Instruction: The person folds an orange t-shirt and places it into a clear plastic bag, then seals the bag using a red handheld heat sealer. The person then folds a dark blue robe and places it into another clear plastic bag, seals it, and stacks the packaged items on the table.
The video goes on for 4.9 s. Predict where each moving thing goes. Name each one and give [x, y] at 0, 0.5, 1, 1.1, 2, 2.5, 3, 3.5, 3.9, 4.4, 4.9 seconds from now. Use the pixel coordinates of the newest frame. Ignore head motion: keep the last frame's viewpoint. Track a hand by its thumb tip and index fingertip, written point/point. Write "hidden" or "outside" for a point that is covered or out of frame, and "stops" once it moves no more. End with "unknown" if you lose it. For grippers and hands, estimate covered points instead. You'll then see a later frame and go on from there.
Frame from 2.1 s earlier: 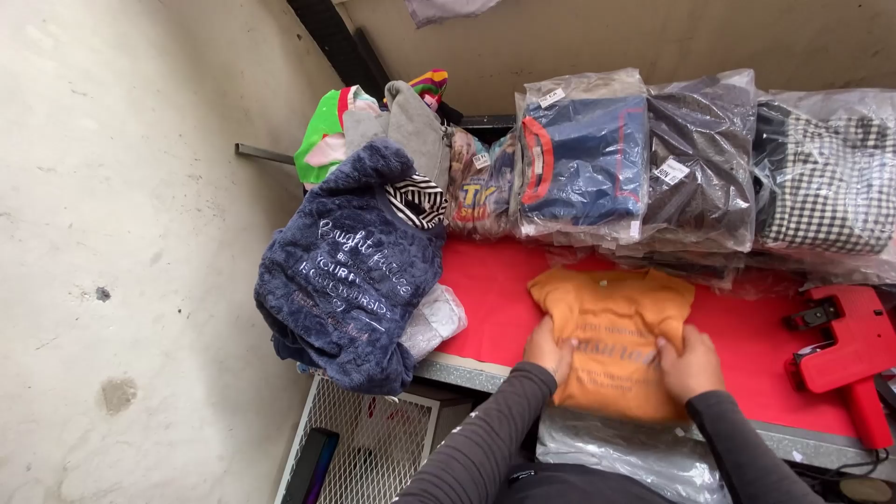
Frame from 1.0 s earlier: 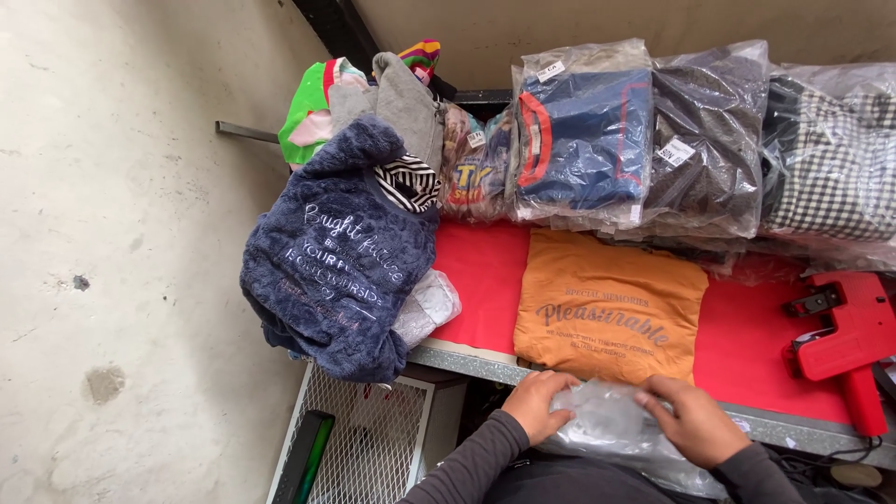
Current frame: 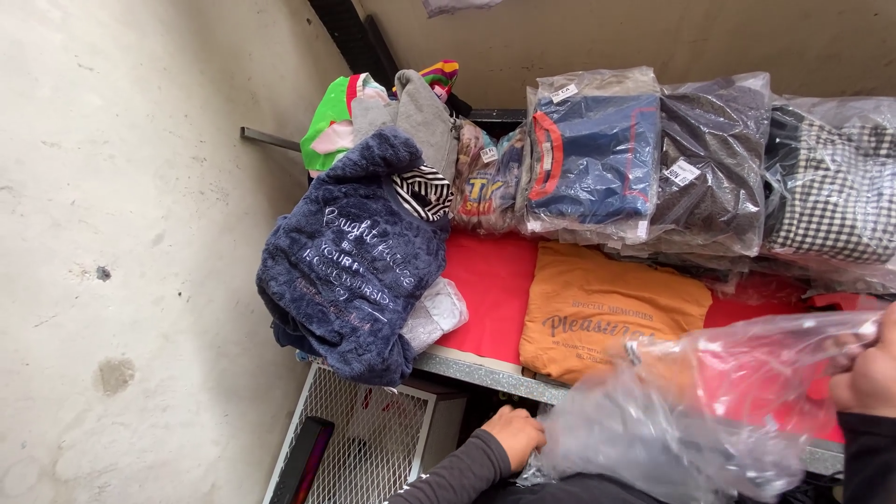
clear plastic bag: [728, 385] [728, 296] [596, 336] [594, 335] [593, 375] [635, 363] [637, 358] [619, 338] [617, 334] [603, 343] [584, 336]
left hand: [538, 451]/[537, 450] [593, 459]/[614, 444] [519, 316]/[526, 323] [503, 309]/[512, 316] [523, 348]/[521, 334] [600, 466]/[641, 398] [552, 335]/[548, 321] [548, 312]/[515, 269] [578, 324]/[548, 275] [571, 467]/[579, 418] [530, 405]/[517, 360]
right hand: [886, 305]/[872, 338] [781, 388]/[784, 374] [598, 436]/[601, 424] [605, 399]/[613, 371] unknown

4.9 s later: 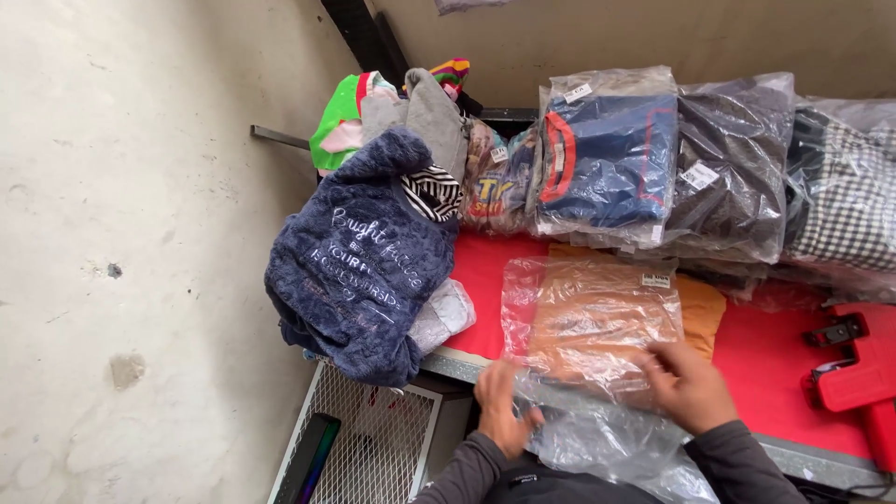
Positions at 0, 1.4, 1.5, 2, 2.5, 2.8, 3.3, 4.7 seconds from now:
orange t-shirt: [624, 322] [624, 322] [624, 322] [624, 322] [624, 322] [624, 322] [624, 322] [663, 353]
clear plastic bag: [595, 343] [622, 347] [622, 348] [626, 350] [626, 351] [628, 354] [597, 343] [539, 312]
left hand: [539, 414]/[526, 366] [598, 388]/[595, 378] [600, 389]/[598, 376] [603, 389]/[599, 385] [603, 391]/[605, 385] [607, 391]/[610, 382] [518, 346]/[502, 323] [479, 340]/[480, 333]
right hand: [644, 362]/[653, 346] [604, 394]/[604, 384] [607, 393]/[607, 386] [618, 393]/[614, 389] [621, 393]/[616, 392] [626, 388]/[617, 387] [725, 398]/[720, 401] [694, 337]/[724, 323]

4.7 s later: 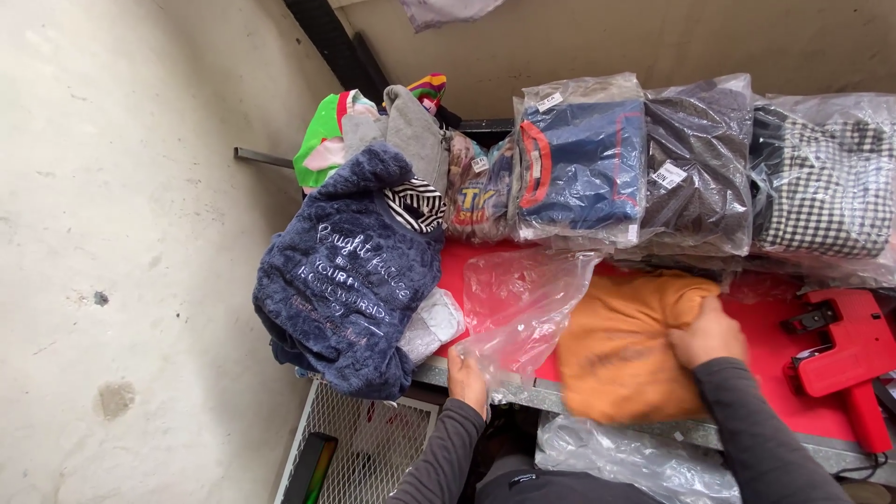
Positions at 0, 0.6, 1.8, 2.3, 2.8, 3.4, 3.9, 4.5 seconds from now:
orange t-shirt: [634, 346] [702, 344] [614, 367] [602, 363] [590, 359] [598, 367] [612, 368] [611, 357]
clear plastic bag: [524, 316] [568, 324] [592, 334] [588, 335] [587, 340] [596, 347] [620, 343] [616, 339]
left hand: [467, 347]/[468, 340] [553, 366]/[550, 356] [643, 421]/[693, 421] [587, 413]/[591, 386] [549, 416]/[545, 385] [547, 425]/[534, 378] [537, 411]/[536, 399] [547, 380]/[542, 388]
right hand: [673, 331]/[701, 316] [674, 367]/[717, 317] [627, 443]/[629, 392] unknown

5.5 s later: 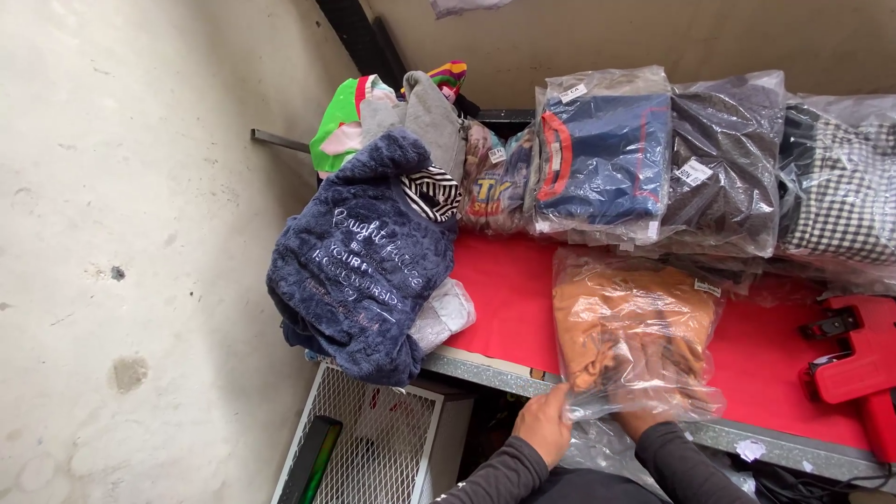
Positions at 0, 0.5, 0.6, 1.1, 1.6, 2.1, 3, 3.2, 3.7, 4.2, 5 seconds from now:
orange t-shirt: [633, 336] [632, 328] [627, 331] [632, 329] [628, 332] [636, 325] [636, 325] [637, 333] [669, 293] [642, 341] [636, 333]
clear plastic bag: [634, 336] [633, 334] [630, 338] [634, 349] [630, 349] [635, 344] [636, 344] [635, 343] [667, 292] [642, 345] [635, 339]
left hand: [560, 413]/[567, 384] [555, 410]/[558, 388] [552, 403]/[549, 389] [553, 406]/[556, 384] [551, 407]/[554, 377] [554, 412]/[571, 380] [588, 416]/[574, 392] [587, 421]/[585, 399] [672, 383]/[673, 330] [594, 413]/[580, 352] [567, 369]/[574, 371]
right hand: [608, 374]/[615, 339] [627, 408]/[636, 371] [632, 409]/[643, 373] [640, 401]/[683, 379] [643, 386]/[639, 373] [616, 385]/[630, 326] [707, 432]/[722, 460] [710, 368]/[730, 369] [674, 360]/[659, 335] [684, 434]/[677, 375] [698, 404]/[689, 371]

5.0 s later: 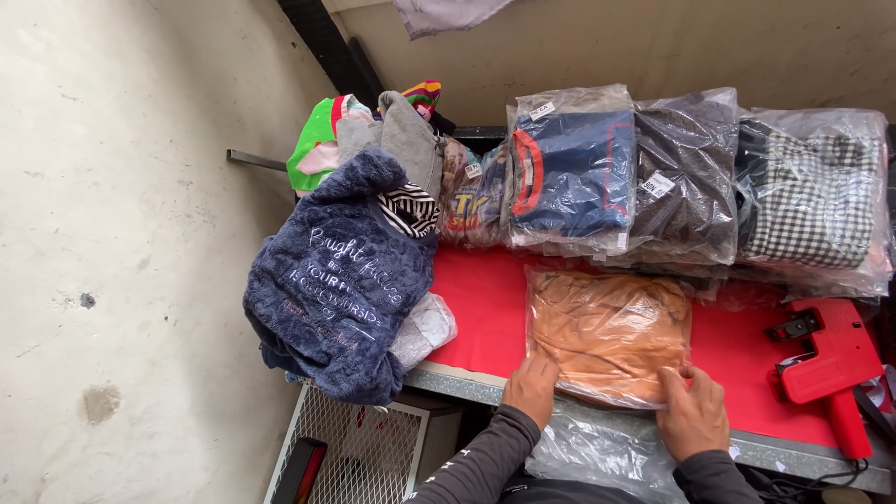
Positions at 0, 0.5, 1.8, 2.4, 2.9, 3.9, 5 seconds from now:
left hand: [545, 378]/[551, 379] [517, 418]/[542, 383] [551, 363]/[553, 339] [589, 350]/[586, 308] [571, 332]/[578, 305] [528, 367]/[522, 368] [541, 384]/[529, 364]
right hand: [672, 406]/[662, 373] [691, 451]/[669, 418] [682, 351]/[683, 364] [619, 341]/[628, 304] [617, 335]/[624, 304] [539, 380]/[535, 372] [545, 380]/[548, 376]

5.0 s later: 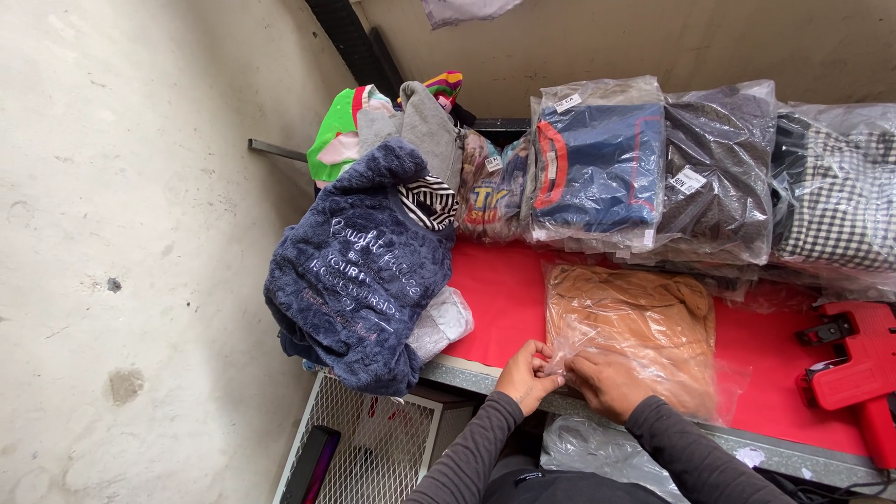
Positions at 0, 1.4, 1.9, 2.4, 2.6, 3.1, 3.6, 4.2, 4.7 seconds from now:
orange t-shirt: [631, 337] [631, 337] [631, 337] [631, 337] [630, 336] [670, 320] [632, 344] stops
clear plastic bag: [634, 343] [632, 337] [633, 337] [630, 336] [631, 337] [672, 321] [632, 345] stops
left hand: [562, 381]/[550, 360] [549, 331]/[542, 341] [543, 328]/[539, 343] [591, 358]/[585, 345] [613, 365]/[595, 341] [650, 394]/[655, 338] [566, 364]/[556, 346] [618, 366]/[597, 318] [636, 393]/[623, 348]
right hand: [567, 376]/[570, 373] [764, 459]/[775, 467] [703, 421]/[711, 406] [678, 370]/[711, 342] [686, 364]/[695, 363] [704, 387]/[664, 362] [649, 384]/[658, 354] [639, 365]/[651, 329] [841, 432]/outside

